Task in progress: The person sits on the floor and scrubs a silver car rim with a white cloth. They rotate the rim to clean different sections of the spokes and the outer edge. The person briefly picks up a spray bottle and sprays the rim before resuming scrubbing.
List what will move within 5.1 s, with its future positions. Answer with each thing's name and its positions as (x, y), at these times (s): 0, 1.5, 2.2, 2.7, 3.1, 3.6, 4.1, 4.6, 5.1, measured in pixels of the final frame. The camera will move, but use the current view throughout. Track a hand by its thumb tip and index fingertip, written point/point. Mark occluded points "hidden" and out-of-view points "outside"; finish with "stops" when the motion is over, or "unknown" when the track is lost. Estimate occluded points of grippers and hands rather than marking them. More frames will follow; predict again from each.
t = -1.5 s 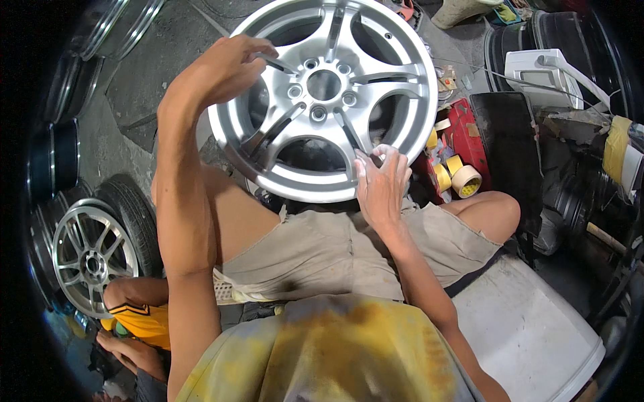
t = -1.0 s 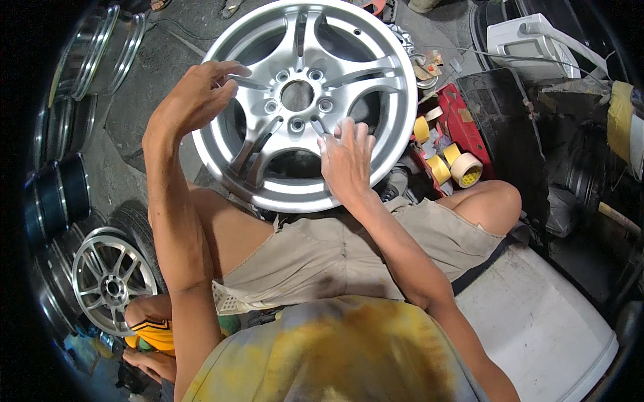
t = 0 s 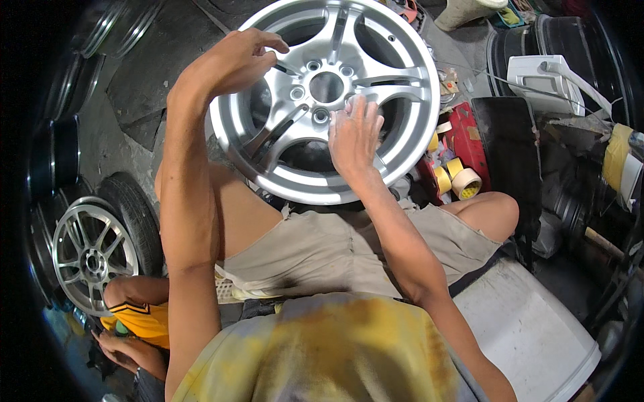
silver five-spoke car rim: (326, 93) (299, 105) (295, 109) (287, 113) (291, 112) (279, 122) (290, 116) (309, 103) (326, 85)
small white scrubbing cloth: (351, 106) (367, 124) (362, 119) (374, 96) (367, 126) (377, 122) (388, 153) (391, 160) (410, 141)
left hand: (263, 58)/(277, 46) (232, 63)/(249, 52) (228, 69)/(244, 56) (229, 71)/(246, 58) (231, 67)/(241, 61) (221, 75)/(231, 69) (224, 70)/(233, 62) (244, 73)/(243, 70) (286, 91)/(280, 106)
right hand: (336, 121)/(344, 121) (351, 129)/(356, 122) (349, 123)/(361, 122) (362, 104)/(363, 96) (365, 131)/(364, 122) (386, 137)/(382, 131) (394, 155)/(389, 149) (397, 162)/(394, 157) (425, 129)/(415, 133)

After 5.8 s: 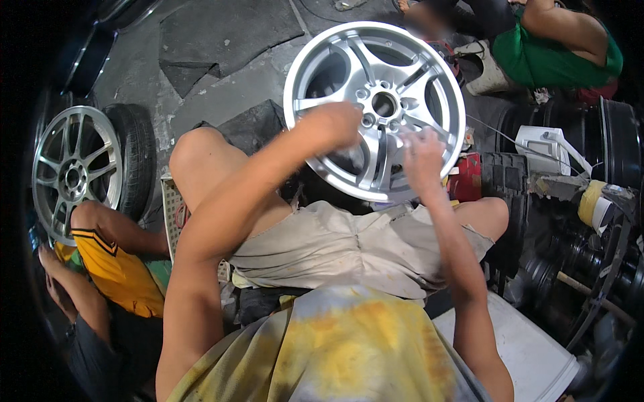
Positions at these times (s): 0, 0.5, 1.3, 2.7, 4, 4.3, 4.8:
silver five-spoke car rim: (379, 108) (373, 103) (375, 103) (363, 108) (368, 108) stops
small white scrubbing cloth: (417, 139) (389, 136) (400, 143) (398, 163) (396, 168) (393, 178) (395, 157)
left hand: (360, 135)/(350, 125) (349, 36)/(342, 39) (357, 31)/(348, 31) (339, 28)/(328, 30) (346, 35)/(334, 34) stops
right hand: (405, 140)/(406, 128) (380, 136)/(385, 134) (392, 137)/(395, 143) (400, 168)/(399, 163) (400, 166)/(403, 165) (400, 172)/(404, 173) (397, 164)/(404, 166)

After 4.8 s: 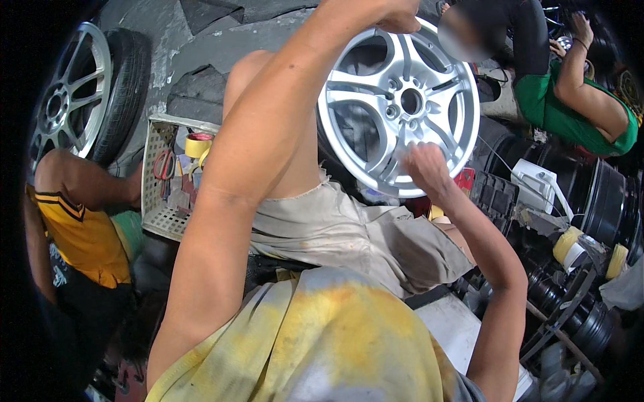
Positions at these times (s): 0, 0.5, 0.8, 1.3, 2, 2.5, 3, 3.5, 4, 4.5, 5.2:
small white scrubbing cloth: (404, 155) (403, 161) (413, 136) (410, 166) (403, 155) (388, 178) (385, 180) (376, 181) (387, 144) (384, 158) (398, 128)
left hand: (409, 26)/(394, 20) (414, 29)/(399, 22) (414, 29)/(402, 23) (413, 27)/(397, 22) (416, 30)/(402, 25) (411, 28)/(395, 24) (414, 35)/(404, 22) (411, 40)/(398, 25) (410, 40)/(390, 28) (411, 41)/(393, 31) (409, 36)/(393, 24)
right hand: (405, 162)/(410, 165) (406, 166)/(413, 166) (422, 166)/(427, 155) (415, 182)/(406, 171) (397, 169)/(397, 165) (385, 181)/(388, 177) (380, 180)/(384, 180) (376, 173)/(376, 177) (382, 147)/(383, 149) (381, 152)/(385, 151) (392, 126)/(395, 131)

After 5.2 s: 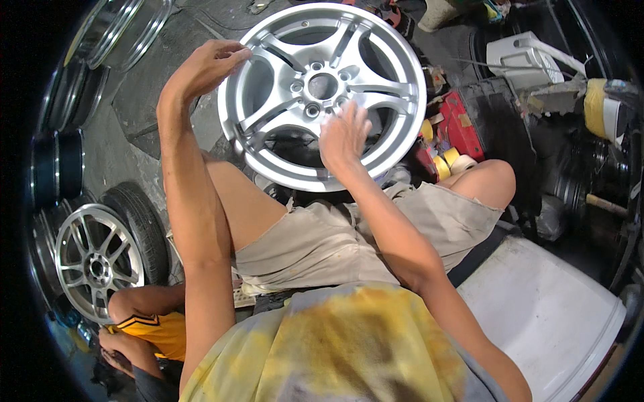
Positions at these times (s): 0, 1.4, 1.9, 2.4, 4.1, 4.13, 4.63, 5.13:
silver five-spoke car rim: (322, 91) (305, 100) (298, 101) stops
small white scrubbing cloth: (334, 117) (362, 111) (343, 116) (346, 125) (343, 122) (344, 124) (347, 124) (354, 140)
left hand: (248, 54)/(241, 52) (237, 49)/(232, 50) (227, 53)/(223, 53) (234, 55)/(232, 53) (232, 56)/(231, 54) (230, 57)/(229, 55) (227, 55)/(228, 53) (224, 54)/(222, 54)
right hand: (326, 120)/(335, 121) (354, 115)/(354, 107) (335, 120)/(343, 121) (336, 121)/(344, 121) (335, 118)/(344, 118) (336, 120)/(344, 121) (339, 126)/(351, 129) (345, 143)/(352, 143)

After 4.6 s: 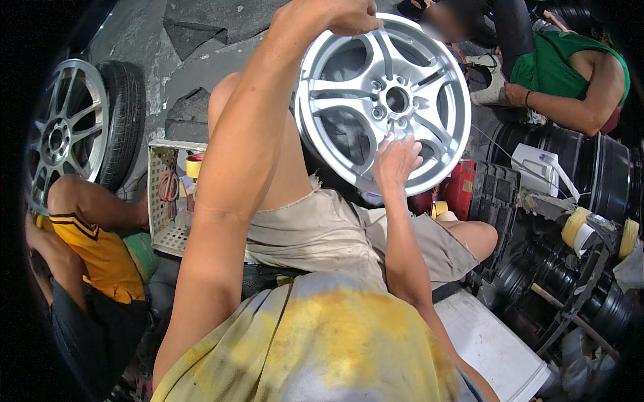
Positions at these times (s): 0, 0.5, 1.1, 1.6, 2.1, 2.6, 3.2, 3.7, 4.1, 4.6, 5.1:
silver five-spoke car rim: (390, 102) (390, 104) (392, 103) (385, 99) (390, 98) (404, 101) (396, 97) (395, 97) (390, 99) (386, 101) (384, 101)
small white scrubbing cloth: (393, 140) (390, 156) (402, 173) (430, 181) (478, 118) (391, 131) (389, 131) (387, 133) (407, 124) (398, 134) (389, 159)
left hand: (370, 22)/(361, 18) (369, 19)/(357, 15) (370, 31)/(358, 25) (360, 72)/(339, 80) (375, 125)/(352, 127) (410, 23)/(390, 19) (401, 17)/(379, 13) (402, 19)/(382, 15) (403, 18)/(383, 13) (396, 20)/(384, 12) (394, 20)/(396, 9)
right hand: (388, 137)/(392, 145) (384, 154)/(385, 156) (398, 163)/(395, 175) (447, 172)/(433, 173) (480, 116)/(470, 114) (385, 130)/(389, 128) (385, 128)/(390, 132) (387, 128)/(390, 133) (403, 128)/(403, 126) (398, 141)/(396, 134) (395, 156)/(403, 159)

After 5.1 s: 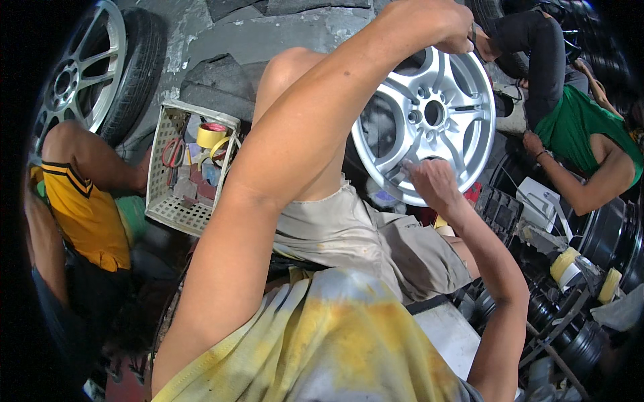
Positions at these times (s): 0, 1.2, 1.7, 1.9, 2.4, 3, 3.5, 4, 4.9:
small white scrubbing cloth: (411, 168) (406, 173) (397, 180) (420, 154) (401, 175) (428, 138) (410, 163) (396, 180) (398, 183)
left hand: (461, 43)/(463, 32) (457, 46)/(459, 35) (462, 46)/(458, 31) (461, 47)/(462, 31) (454, 44)/(451, 31) (450, 49)/(445, 40) (460, 54)/(447, 41) (451, 49)/(436, 36) (459, 52)/(445, 38)
right hand: (417, 166)/(423, 171) (407, 171)/(415, 172) (407, 175)/(411, 175) (418, 162)/(421, 161) (409, 176)/(409, 173) (424, 144)/(424, 136) (404, 172)/(406, 168) (392, 182)/(397, 180) (398, 180)/(399, 178)

